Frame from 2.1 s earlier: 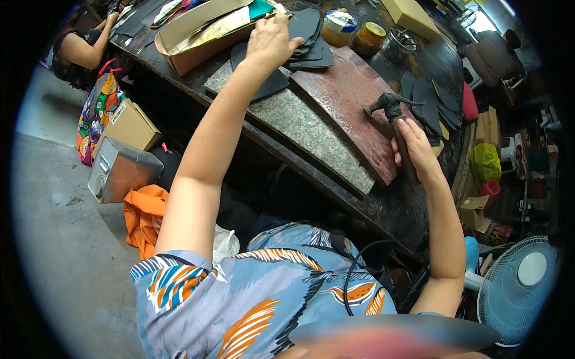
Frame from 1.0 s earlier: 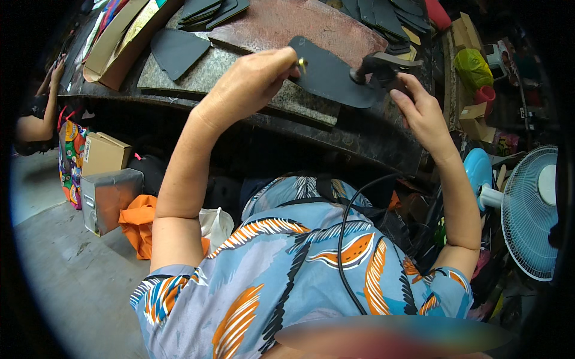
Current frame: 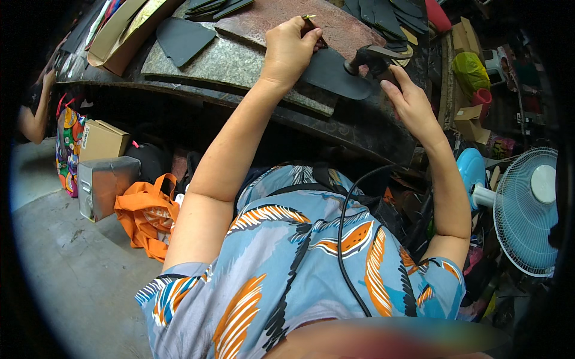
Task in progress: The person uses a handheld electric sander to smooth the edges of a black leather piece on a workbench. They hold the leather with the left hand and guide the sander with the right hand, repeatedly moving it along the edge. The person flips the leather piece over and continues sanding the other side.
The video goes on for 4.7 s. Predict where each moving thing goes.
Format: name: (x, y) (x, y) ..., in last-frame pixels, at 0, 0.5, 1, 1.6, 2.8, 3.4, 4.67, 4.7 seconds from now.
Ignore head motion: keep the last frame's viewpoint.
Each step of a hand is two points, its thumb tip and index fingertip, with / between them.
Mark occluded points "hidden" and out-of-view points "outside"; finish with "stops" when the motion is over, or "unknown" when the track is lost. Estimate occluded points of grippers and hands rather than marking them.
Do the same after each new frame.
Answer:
claw hammer with dark handle: (381, 64) (396, 44) (379, 62) (397, 46) (383, 64) (400, 57) (415, 55) (432, 51)
black leather piece: (329, 73) (337, 74) (331, 73) (342, 77) (334, 74) (344, 76) (337, 75) (337, 75)
small metal punch tool: (314, 30) (340, 33) (318, 32) (346, 37) (325, 34) (345, 36) (337, 34) (339, 34)
left hand: (320, 31)/(317, 27) (341, 39)/(334, 35) (325, 32)/(322, 32) (342, 43)/(340, 39) (333, 37)/(329, 36) (344, 41)/(339, 38) stops
right hand: (382, 83)/(386, 66) (394, 60)/(398, 43) (386, 79)/(390, 62) (392, 69)/(394, 52) (390, 83)/(395, 66) (403, 74)/(408, 60) (422, 73)/(422, 53) (435, 69)/(432, 49)

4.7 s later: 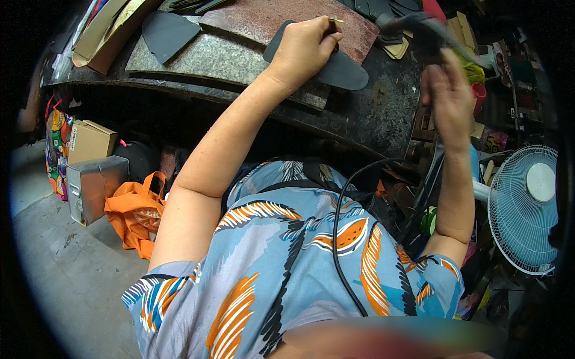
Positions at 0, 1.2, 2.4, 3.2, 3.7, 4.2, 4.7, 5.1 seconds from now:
claw hammer with dark handle: (431, 45) (475, 48) (490, 66) (382, 64) (408, 55) (386, 64) (395, 61) (390, 63)
black leather piece: (330, 67) (324, 64) (330, 67) (323, 66) (287, 50) (326, 65) (286, 52) (284, 53)
small metal punch tool: (332, 25) (332, 24) (339, 28) (323, 27) (356, 37) (330, 28) (343, 28) (337, 28)
left hand: (339, 35)/(336, 29) (333, 36)/(329, 29) (341, 39)/(334, 34) (332, 31)/(329, 30) (345, 49)/(349, 42) (334, 34)/(332, 30) (347, 36)/(342, 31) (342, 35)/(340, 31)
right hand: (434, 63)/(430, 42) (473, 61)/(459, 38) (489, 76)/(485, 43) (389, 83)/(391, 67) (402, 72)/(401, 58) (393, 80)/(397, 60) (400, 80)/(405, 62) (399, 81)/(405, 62)

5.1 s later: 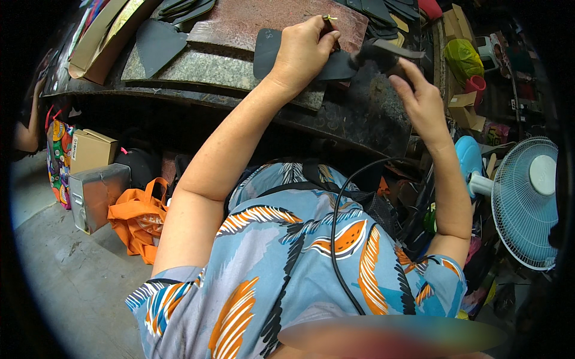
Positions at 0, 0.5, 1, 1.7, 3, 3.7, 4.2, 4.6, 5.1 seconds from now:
claw hammer with dark handle: (385, 59) (406, 53) (359, 54) (360, 50) (362, 53) (385, 41) (363, 57) (421, 31) (366, 60)
black leather piece: (277, 55) (281, 55) (301, 58) (305, 94) (302, 93) (311, 98) (307, 94) (313, 100) (309, 94)
small metal punch tool: (329, 27) (344, 29) (296, 20) (274, 72) (297, 28) (327, 29) (301, 28) (341, 32) (306, 25)
left hand: (334, 33)/(332, 29) (347, 39)/(339, 35) (308, 21)/(304, 22) (281, 77)/(279, 74) (306, 31)/(304, 29) (324, 39)/(322, 33) (312, 30)/(311, 29) (333, 41)/(330, 35) (315, 29)/(315, 27)
right hand: (395, 78)/(400, 58) (406, 74)/(407, 63) (368, 72)/(372, 55) (369, 66)/(372, 48) (369, 70)/(374, 51) (389, 63)/(392, 42) (371, 76)/(375, 57) (423, 67)/(420, 32) (374, 76)/(378, 59)

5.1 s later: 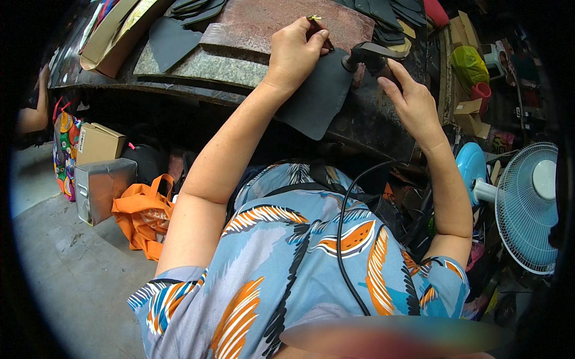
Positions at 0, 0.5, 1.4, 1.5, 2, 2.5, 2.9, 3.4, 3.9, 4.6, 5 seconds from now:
claw hammer with dark handle: (375, 64) (440, 42) (467, 50) (427, 45) (382, 67) (409, 53) (385, 68) (415, 53) (379, 68) (432, 45) (410, 53)
small metal punch tool: (317, 29) (356, 35) (347, 30) (359, 35) (329, 27) (354, 30) (333, 28) (361, 37) (319, 31) (337, 30) (337, 30)
left hand: (326, 32)/(326, 30) (346, 43)/(346, 38) (344, 38)/(341, 31) (349, 43)/(349, 36) (336, 32)/(333, 33) (352, 38)/(349, 32) (340, 33)/(337, 32) (359, 42)/(354, 36) (328, 36)/(327, 33) (339, 41)/(336, 36) (340, 38)/(337, 29)
right hand: (382, 80)/(386, 63) (437, 68)/(436, 40) (456, 67)/(456, 40) (421, 62)/(425, 34) (386, 83)/(391, 65) (407, 73)/(411, 54) (390, 85)/(395, 66) (415, 72)/(419, 54) (386, 86)/(391, 67) (437, 68)/(431, 42) (414, 74)/(418, 54)

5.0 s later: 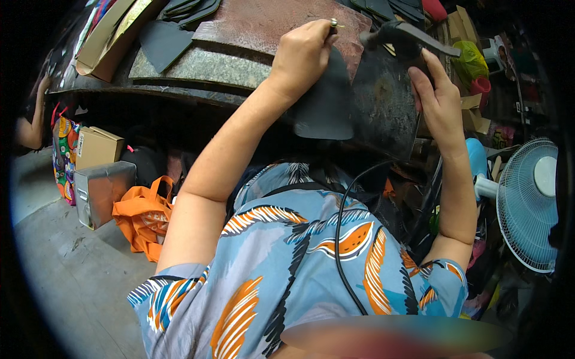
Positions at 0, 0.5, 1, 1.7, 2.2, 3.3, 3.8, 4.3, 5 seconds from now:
claw hammer with dark handle: (408, 48) (372, 60) (409, 30) (376, 61) (392, 40) (381, 60) (412, 38) (381, 61) (375, 62)
black leather piece: (326, 97) (338, 87) (340, 86) (342, 87) (346, 89) (343, 88) (348, 92) (345, 89) (344, 78)
small metal punch tool: (332, 27) (293, 22) (310, 20) (304, 20) (334, 26) (309, 22) (350, 31) (319, 25) (303, 27)
left hand: (335, 35)/(332, 26) (305, 23)/(305, 21) (316, 26)/(314, 20) (314, 24)/(313, 23) (332, 32)/(330, 28) (319, 24)/(318, 26) (338, 40)/(340, 34) (326, 29)/(322, 26) (313, 31)/(310, 26)
right hand: (412, 71)/(416, 50) (381, 75)/(385, 58) (412, 48)/(408, 29) (382, 75)/(386, 55) (392, 58)/(395, 40) (390, 79)/(393, 60) (416, 60)/(414, 38) (386, 76)/(391, 58) (384, 79)/(388, 63)

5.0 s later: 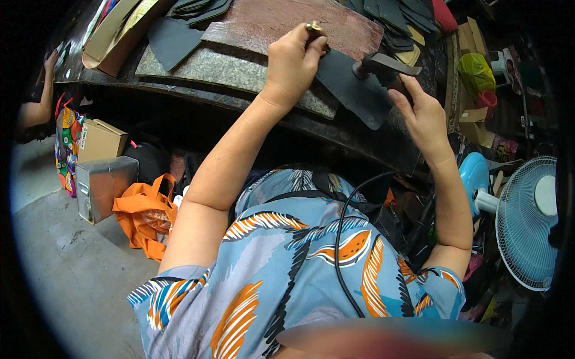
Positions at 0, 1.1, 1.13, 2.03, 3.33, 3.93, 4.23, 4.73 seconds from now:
claw hammer with dark handle: (385, 74) (393, 68) (392, 68) (391, 63) (396, 63) (401, 64) (396, 65) (415, 60)
black leather piece: (353, 88) (358, 88) (358, 88) (360, 88) (363, 89) stops
small metal punch tool: (315, 33) (321, 31) (323, 31) (329, 31) (334, 32) (343, 31) (339, 33) (355, 40)
left hand: (325, 39)/(323, 34) (332, 34)/(330, 32) (333, 34)/(331, 32) (340, 36)/(336, 35) (343, 38)/(339, 35) (348, 40)/(345, 35) (348, 40)/(343, 38) (356, 49)/(352, 44)
right hand: (393, 92)/(398, 76) (401, 87)/(405, 70) (400, 86)/(404, 69) (398, 82)/(404, 64) (407, 83)/(409, 63) (407, 84)/(413, 66) (406, 82)/(411, 64) (416, 81)/(419, 65)

